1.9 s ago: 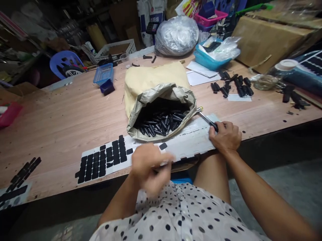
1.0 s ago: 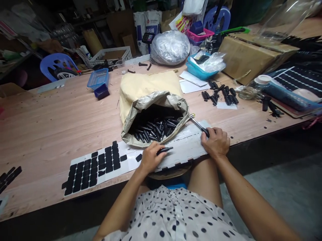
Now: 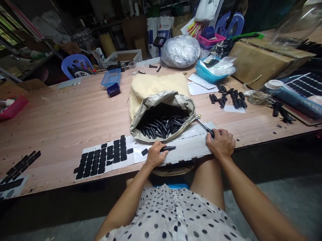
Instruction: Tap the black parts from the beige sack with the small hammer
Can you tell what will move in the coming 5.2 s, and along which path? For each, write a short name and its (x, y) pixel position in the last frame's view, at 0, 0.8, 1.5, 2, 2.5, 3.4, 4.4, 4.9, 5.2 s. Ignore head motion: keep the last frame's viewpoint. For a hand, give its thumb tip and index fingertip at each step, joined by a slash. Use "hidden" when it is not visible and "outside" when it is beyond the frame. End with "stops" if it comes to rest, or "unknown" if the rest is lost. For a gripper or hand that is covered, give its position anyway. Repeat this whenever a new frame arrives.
small hammer with yellow tip: (207, 129) (207, 129) (221, 131) (190, 153) (193, 156) stops
right hand: (209, 134)/(211, 132) (209, 134)/(211, 131) (217, 137)/(220, 135) (189, 160)/(187, 151) (192, 163)/(190, 154) stops

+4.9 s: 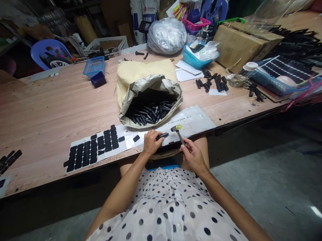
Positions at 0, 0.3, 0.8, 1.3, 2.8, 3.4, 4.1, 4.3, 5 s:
small hammer with yellow tip: (181, 139) (180, 139) (178, 138) (169, 142) (179, 137) (172, 141) (172, 142) (178, 138) (190, 128)
left hand: (161, 137)/(162, 135) (158, 136)/(159, 133) (160, 136)/(161, 134) (162, 136)/(162, 134) (159, 134)/(161, 133) (160, 136)/(162, 134) (161, 137)/(162, 135) (160, 135)/(162, 134) (156, 132)/(159, 134)
right hand: (180, 144)/(178, 138) (180, 144)/(177, 138) (179, 143)/(177, 135) (173, 147)/(166, 138) (180, 142)/(175, 133) (176, 146)/(169, 137) (176, 146)/(170, 137) (179, 142)/(174, 132) (191, 133)/(186, 124)

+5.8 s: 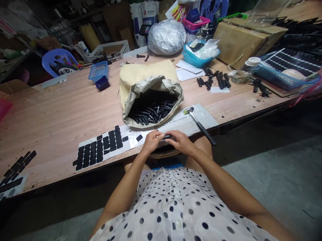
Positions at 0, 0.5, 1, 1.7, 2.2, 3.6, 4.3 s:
small hammer with yellow tip: (198, 124) (198, 124) (197, 121) (171, 135) (173, 134) (199, 115) (198, 116)
black plastic part: (166, 137) (169, 162) (161, 133) (162, 132) (163, 132) hidden hidden
left hand: (163, 134)/(164, 138) (169, 162)/(168, 167) (160, 135)/(161, 132) (163, 134)/(163, 131) (163, 133)/(164, 131) (169, 153)/(165, 148) (147, 120)/(147, 124)
right hand: (166, 140)/(163, 135) (168, 164)/(167, 165) (191, 122)/(194, 118) (173, 136)/(167, 131) (176, 137)/(169, 130) (195, 112)/(194, 109) (195, 112)/(194, 110)

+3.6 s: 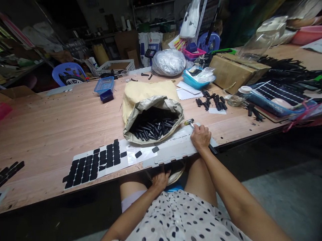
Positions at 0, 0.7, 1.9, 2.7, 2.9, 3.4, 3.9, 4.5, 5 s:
small hammer with yellow tip: (198, 133) (198, 133) (198, 132) (198, 133) (198, 133) (188, 139) (174, 153) (172, 154) (173, 156)
left hand: (168, 171)/(164, 165) (148, 134)/(147, 138) (162, 153)/(162, 150) (161, 153)/(161, 150) (162, 153)/(161, 150) (164, 152)/(164, 150) stops
right hand: (195, 129)/(193, 127) (194, 129)/(193, 127) (195, 130)/(194, 127) (195, 129)/(194, 127) (194, 130)/(193, 127) (188, 140)/(184, 134) (176, 155)/(169, 148) (174, 157)/(166, 149) (176, 157)/(170, 150)

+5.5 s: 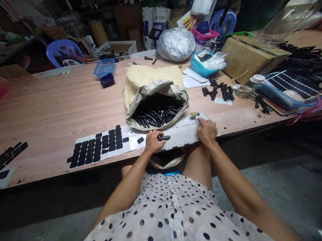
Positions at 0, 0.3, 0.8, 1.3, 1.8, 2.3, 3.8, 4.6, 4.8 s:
small hammer with yellow tip: (202, 125) (201, 124) (201, 123) (201, 124) (200, 124) (199, 124) (202, 121) (176, 142) (178, 141)
left hand: (163, 141)/(164, 137) (162, 139)/(162, 138) (159, 133)/(162, 143) (169, 155)/(167, 161) (163, 126)/(163, 129) (164, 113)/(161, 114) (164, 139)/(164, 136) (166, 138)/(167, 136) (166, 138)/(166, 136)
right hand: (198, 123)/(196, 119) (198, 120)/(197, 116) (198, 120)/(196, 116) (197, 121)/(196, 116) (196, 121)/(195, 116) (196, 121)/(194, 116) (200, 121)/(198, 114) (178, 143)/(170, 137) (180, 143)/(173, 135)

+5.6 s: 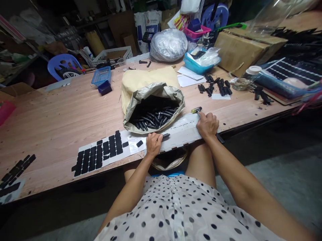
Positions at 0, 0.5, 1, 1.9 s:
left hand: (160, 135)/(162, 139) (170, 162)/(170, 156) (138, 125)/(141, 122) (165, 143)/(166, 139)

